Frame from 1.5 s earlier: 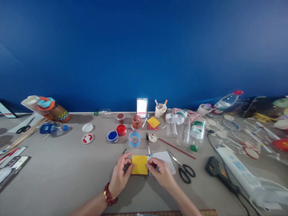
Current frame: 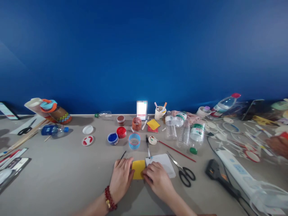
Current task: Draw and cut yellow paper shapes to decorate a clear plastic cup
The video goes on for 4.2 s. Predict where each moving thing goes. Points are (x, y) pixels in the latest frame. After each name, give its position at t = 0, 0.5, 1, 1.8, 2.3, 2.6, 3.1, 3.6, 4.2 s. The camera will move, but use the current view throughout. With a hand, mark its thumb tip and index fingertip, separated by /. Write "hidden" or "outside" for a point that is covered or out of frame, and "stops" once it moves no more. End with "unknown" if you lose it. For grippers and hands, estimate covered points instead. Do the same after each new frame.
white marker with blue band: (144, 125) (144, 125) (144, 125) (144, 125) (144, 125) (155, 129) (156, 160) (151, 170) (152, 172)
left hand: (131, 168)/(134, 160) (140, 178)/(141, 181) (139, 179)/(139, 183) (140, 178)/(139, 182) (140, 179)/(140, 182) (140, 179)/(139, 182) (137, 176)/(138, 173) (138, 178)/(138, 179) (137, 179)/(139, 179)
right hand: (145, 174)/(143, 175) (151, 156)/(151, 160) (150, 127)/(149, 128) (147, 125)/(146, 126) (147, 127)/(146, 127) (154, 129)/(153, 129) (159, 157)/(159, 158) (148, 172)/(149, 172) (148, 175)/(147, 176)

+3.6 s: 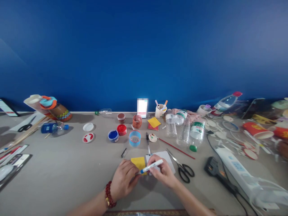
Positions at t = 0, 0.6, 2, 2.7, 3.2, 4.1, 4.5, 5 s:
white marker with blue band: (152, 166) (153, 168) (149, 123) (144, 125) stops
left hand: (138, 174)/(139, 175) (138, 175)/(140, 176) (136, 171)/(137, 176) (139, 175)/(140, 178) (140, 176)/(139, 179) (141, 175)/(140, 178) (133, 166)/(132, 157) (137, 166)/(136, 169)
right hand: (149, 168)/(150, 169) (148, 172)/(148, 173) (150, 124)/(148, 122) (152, 123)/(150, 123) (147, 163)/(146, 161) (149, 164)/(143, 158) (150, 167)/(148, 159) (146, 166)/(145, 157)

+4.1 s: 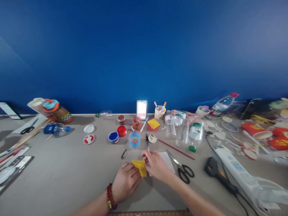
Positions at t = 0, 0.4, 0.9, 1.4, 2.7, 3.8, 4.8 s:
large black-handled scissors: (181, 168) (181, 168) (181, 168) (181, 168) (181, 167) (155, 162) (149, 157)
left hand: (140, 176)/(140, 179) (133, 166)/(132, 158) (137, 166)/(136, 170) (136, 167)/(138, 168) (135, 165)/(135, 166) (134, 164)/(135, 161) (134, 160)/(131, 161)
right hand: (149, 164)/(143, 159) (150, 168)/(147, 160) (146, 167)/(145, 157) (144, 168)/(143, 158) (188, 174)/(189, 174) (156, 167)/(156, 170) (143, 165)/(150, 159)

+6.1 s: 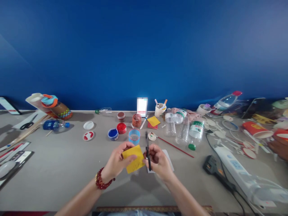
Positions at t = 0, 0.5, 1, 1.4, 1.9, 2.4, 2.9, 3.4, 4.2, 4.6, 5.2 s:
yellow paper square with drawn outlines: (134, 159) (131, 151) (134, 151) (135, 153) (135, 153) (134, 153) (135, 153) (135, 153) stops
large black-handled scissors: (148, 153) (152, 159) (157, 177) (155, 178) (155, 178) (154, 178) (154, 178) (153, 178) stops
left hand: (136, 155)/(134, 149) (130, 150)/(134, 145) (133, 150)/(137, 145) (134, 151)/(139, 147) (134, 151)/(138, 148) (134, 151)/(139, 148) (134, 150)/(139, 148) (134, 151)/(139, 147) (133, 150)/(138, 145) stops
right hand: (141, 161)/(149, 155) (147, 168)/(154, 163) (161, 189)/(166, 184) (157, 192)/(166, 185) (155, 191)/(165, 184) (156, 190)/(165, 186) (158, 189)/(165, 187) (155, 191)/(164, 186) (157, 189)/(162, 185) stops

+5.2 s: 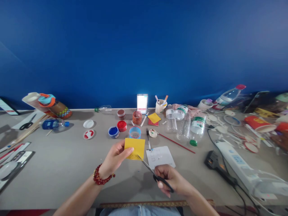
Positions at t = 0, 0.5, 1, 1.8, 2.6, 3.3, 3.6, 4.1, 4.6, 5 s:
yellow paper square with drawn outlines: (135, 149) (134, 149) (134, 149) (134, 150) (135, 151) (131, 145) (135, 149) (136, 154) (136, 149) (134, 147)
large black-handled scissors: (154, 173) (154, 173) (154, 173) (154, 174) (154, 174) (157, 171) (167, 151) (160, 149) (151, 170) (150, 168)
left hand: (133, 148)/(137, 143) (133, 148)/(137, 144) (133, 147)/(137, 143) (133, 149)/(137, 144) (134, 149)/(138, 145) (129, 145)/(131, 142) (137, 151)/(136, 147) (138, 157)/(139, 153) (139, 151)/(140, 148) (137, 149)/(138, 145)
right hand: (159, 186)/(163, 182) (158, 185)/(162, 181) (157, 185)/(162, 181) (158, 186)/(162, 181) (154, 185)/(163, 181) (163, 187)/(164, 181) (155, 161)/(156, 153) (151, 156)/(153, 155) (152, 182)/(154, 179) (149, 181)/(154, 179)

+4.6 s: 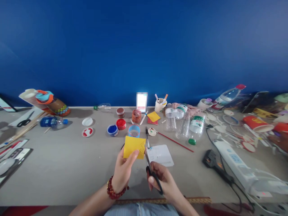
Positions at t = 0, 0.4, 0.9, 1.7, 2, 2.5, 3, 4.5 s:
right hand: (150, 180)/(152, 177) (147, 179)/(152, 177) (147, 177)/(153, 177) (146, 176)/(153, 176) (146, 176)/(154, 177) (146, 175)/(156, 176) (149, 176)/(159, 176) (150, 179)/(163, 176)

